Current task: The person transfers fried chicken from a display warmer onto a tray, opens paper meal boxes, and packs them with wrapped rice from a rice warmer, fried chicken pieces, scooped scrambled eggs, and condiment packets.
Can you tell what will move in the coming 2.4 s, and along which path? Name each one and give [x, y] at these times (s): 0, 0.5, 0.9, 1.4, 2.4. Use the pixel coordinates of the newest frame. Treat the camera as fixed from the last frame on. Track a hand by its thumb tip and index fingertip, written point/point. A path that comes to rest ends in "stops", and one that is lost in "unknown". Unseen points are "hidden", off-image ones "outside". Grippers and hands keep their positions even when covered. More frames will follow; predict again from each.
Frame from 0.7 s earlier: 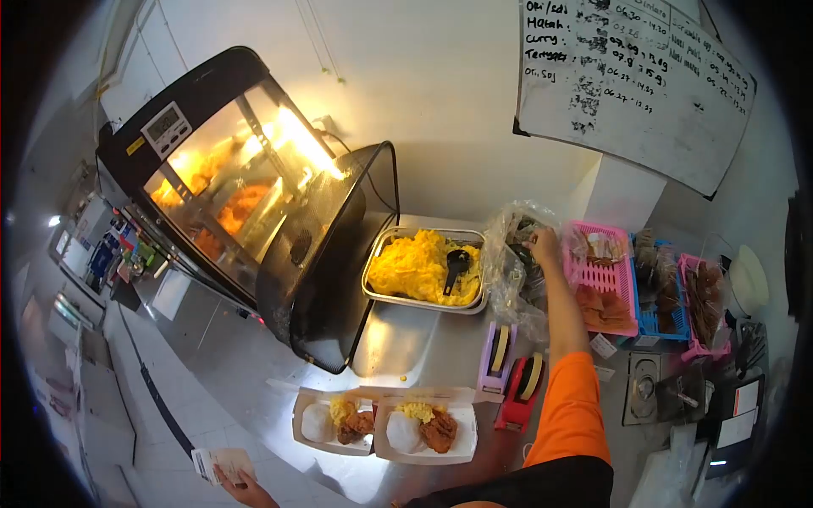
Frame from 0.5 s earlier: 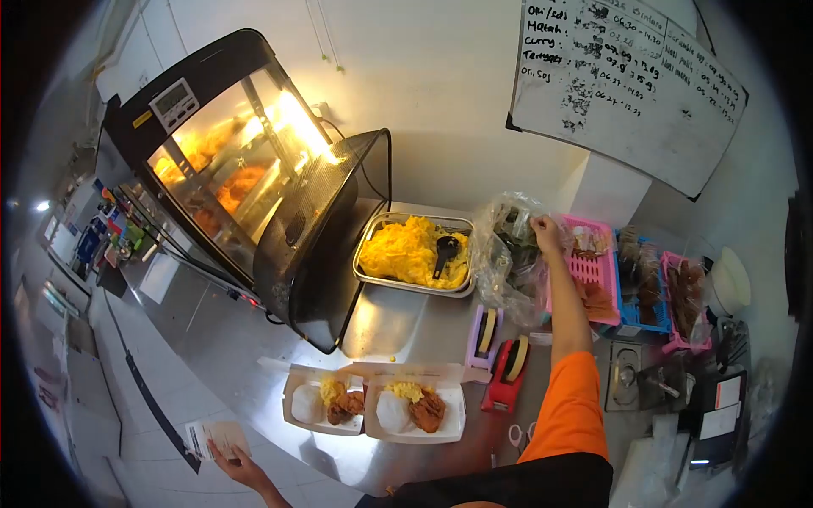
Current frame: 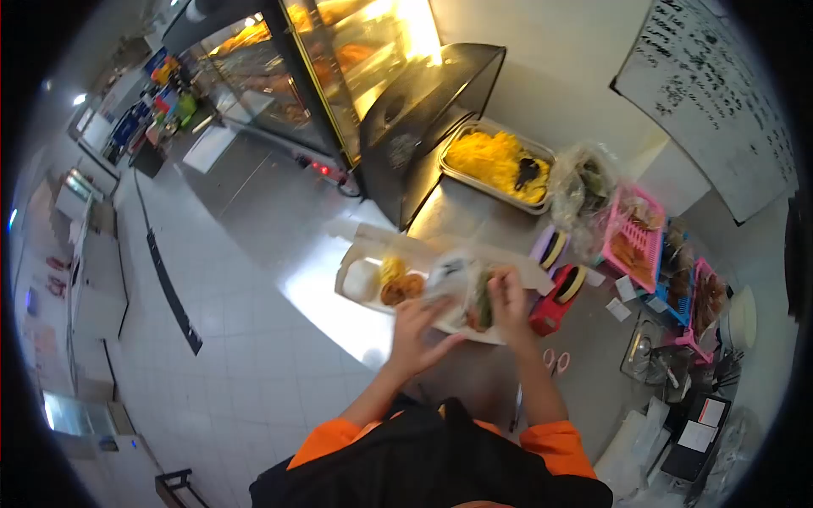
white paper order receipt: [446, 282] [331, 260] [365, 241] [532, 290] [546, 289]
left hand: [444, 326]/[438, 305] [344, 263]/[337, 251] [365, 289]/[355, 215] [504, 332]/[519, 260] [554, 299]/[533, 263]
right hand: [495, 275]/[496, 275] [454, 271]/[454, 261] [452, 279]/[467, 254] [532, 339]/[543, 311] [724, 310]/[729, 309]

